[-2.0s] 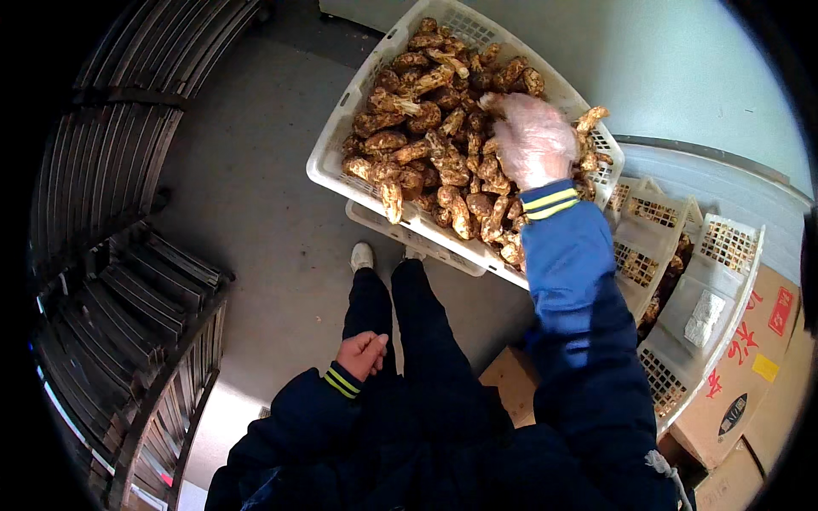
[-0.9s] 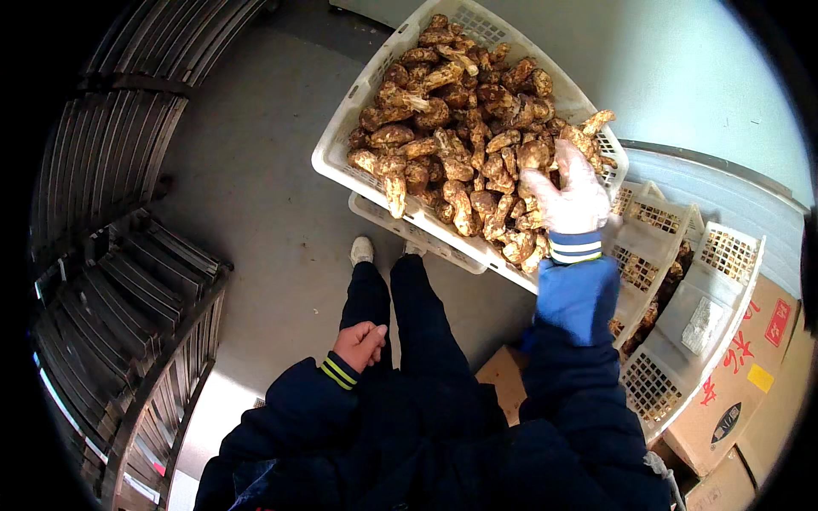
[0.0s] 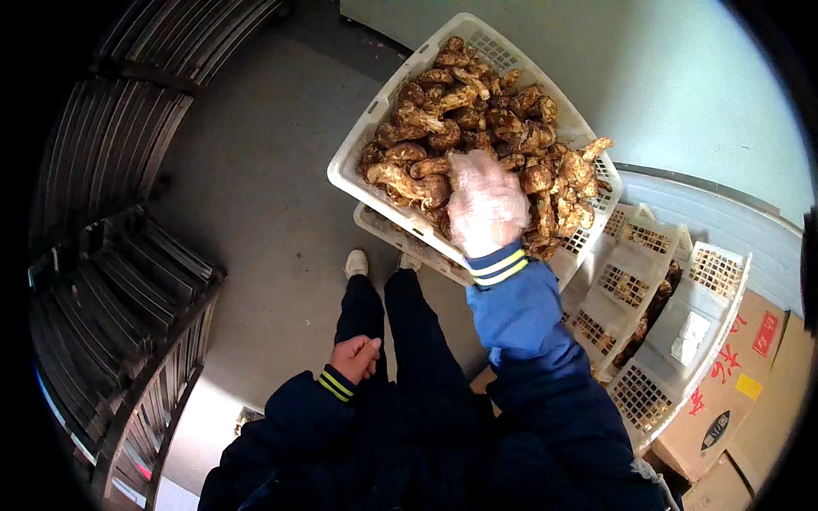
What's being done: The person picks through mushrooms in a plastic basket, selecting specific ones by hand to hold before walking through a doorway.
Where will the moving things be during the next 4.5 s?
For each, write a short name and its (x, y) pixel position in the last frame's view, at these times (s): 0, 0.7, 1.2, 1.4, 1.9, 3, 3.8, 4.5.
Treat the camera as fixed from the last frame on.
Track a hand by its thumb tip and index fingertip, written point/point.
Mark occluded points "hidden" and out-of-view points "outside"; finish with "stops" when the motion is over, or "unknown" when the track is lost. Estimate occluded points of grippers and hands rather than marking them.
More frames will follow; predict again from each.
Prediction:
left hand: (377, 340)/(374, 358) (374, 342)/(373, 358) (368, 344)/(368, 361) (363, 343)/(364, 361) stops
right hand: (461, 192)/(458, 160) (429, 178)/(436, 160) (420, 177)/(410, 160) (423, 176)/(415, 170) (479, 171)/(484, 137) (446, 218)/(442, 199) (487, 172)/(487, 146) (426, 151)/(440, 124)

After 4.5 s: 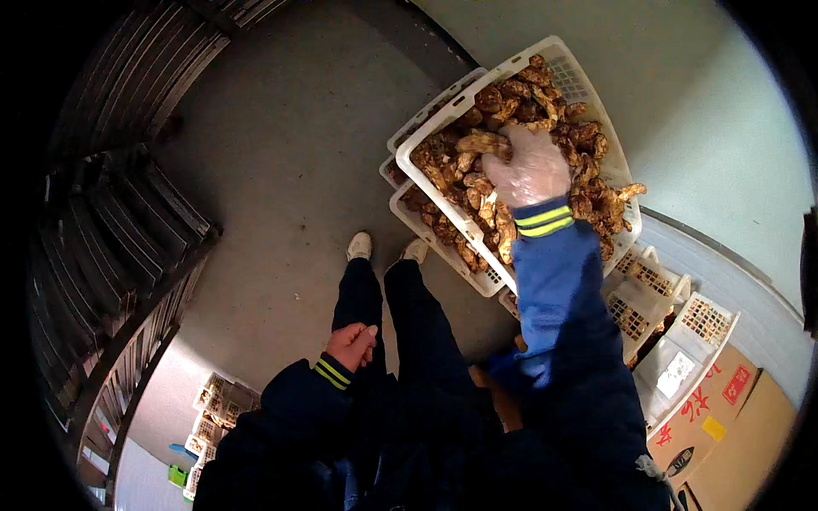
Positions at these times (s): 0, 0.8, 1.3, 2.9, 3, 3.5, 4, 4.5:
white plastic basket of mushrooms with yellow logo: (524, 166) (524, 166) (524, 166) (524, 166) (524, 166) (524, 166) (529, 191) (552, 177)
curved brown mushroom: (483, 143) (469, 156) hidden hidden hidden hidden hidden hidden
left hand: (372, 331)/(367, 347) (374, 329)/(370, 345) (374, 332)/(368, 347) (375, 338)/(373, 348) (376, 333)/(375, 348) (374, 369)/(370, 374) (362, 367)/(356, 370) (362, 365)/(356, 372)
right hand: (491, 156)/(508, 133) (479, 167)/(471, 139) (517, 189)/(512, 169) (537, 242)/(544, 230) (471, 283)/(474, 274) (475, 267)/(484, 255) (530, 249)/(518, 242) (552, 232)/(535, 222)

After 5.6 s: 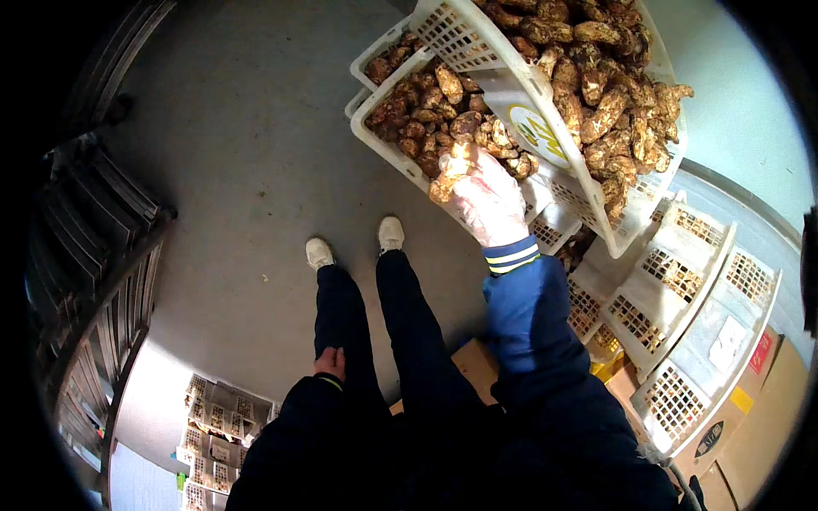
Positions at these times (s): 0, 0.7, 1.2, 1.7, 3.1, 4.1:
long tan mushroom: (452, 170) (422, 131) stops
right hand: (462, 182)/(467, 151) (488, 148)/(502, 143) (503, 157)/(512, 159) (494, 189)/(500, 165) (479, 180)/(477, 175) (488, 185)/(492, 168)

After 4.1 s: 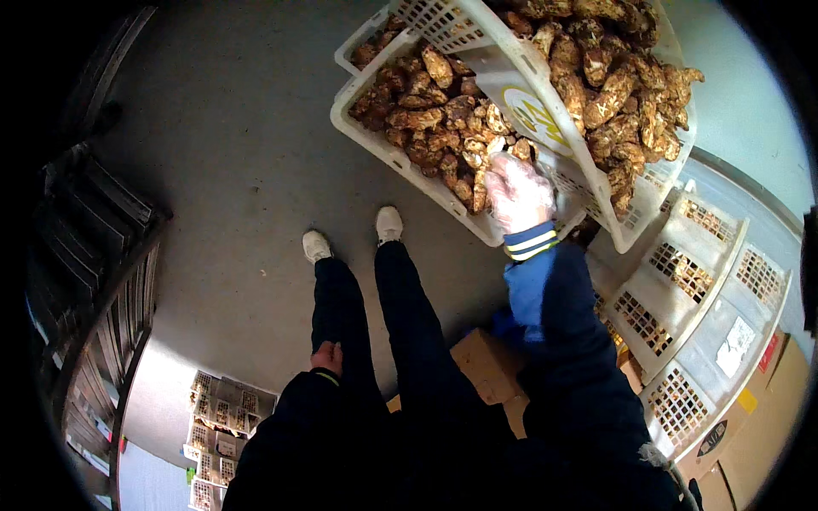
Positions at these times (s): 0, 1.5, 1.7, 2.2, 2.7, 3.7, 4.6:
right hand: (490, 176)/(495, 157) (496, 155)/(490, 150) (442, 143)/(414, 126) (502, 176)/(480, 155) (460, 142)/(442, 116) (455, 153)/(445, 127) (482, 162)/(484, 134)

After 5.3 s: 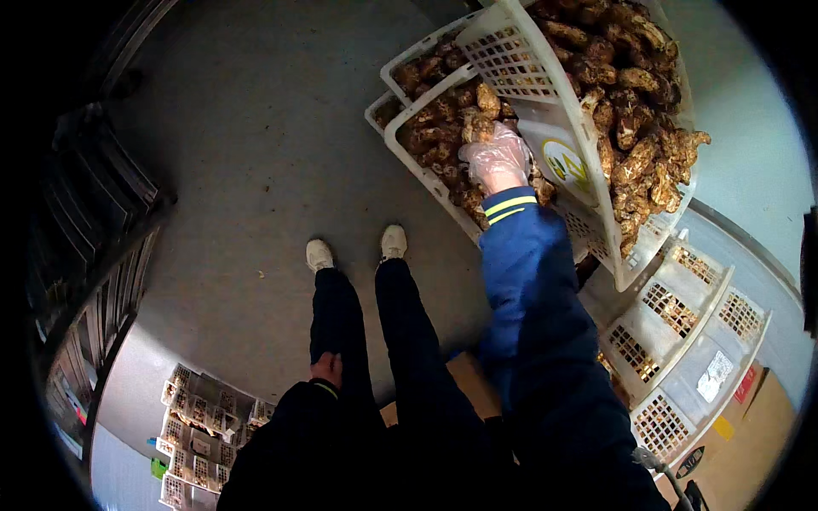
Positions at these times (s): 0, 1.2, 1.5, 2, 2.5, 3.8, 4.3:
right hand: (470, 148)/(480, 134) (474, 117)/(491, 108) (457, 100)/(484, 97) (465, 171)/(485, 157) (438, 120)/(458, 100) (504, 172)/(529, 161) (493, 161)/(498, 146)

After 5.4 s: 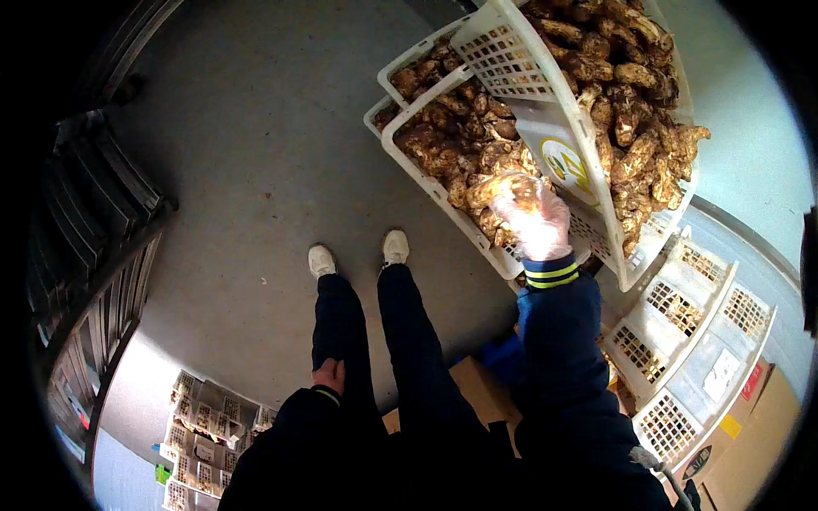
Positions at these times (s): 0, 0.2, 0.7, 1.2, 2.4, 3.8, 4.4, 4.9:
mushroom with split pale stem: (521, 195) (528, 190) (533, 206) (450, 145) (490, 190) (494, 270) (503, 260) (502, 187)
right hand: (499, 196)/(506, 174) (500, 196)/(515, 176) (521, 210)/(544, 184) (448, 155)/(468, 121) (474, 189)/(497, 162) (507, 271)/(492, 238) (522, 281)/(511, 244) (487, 189)/(496, 182)

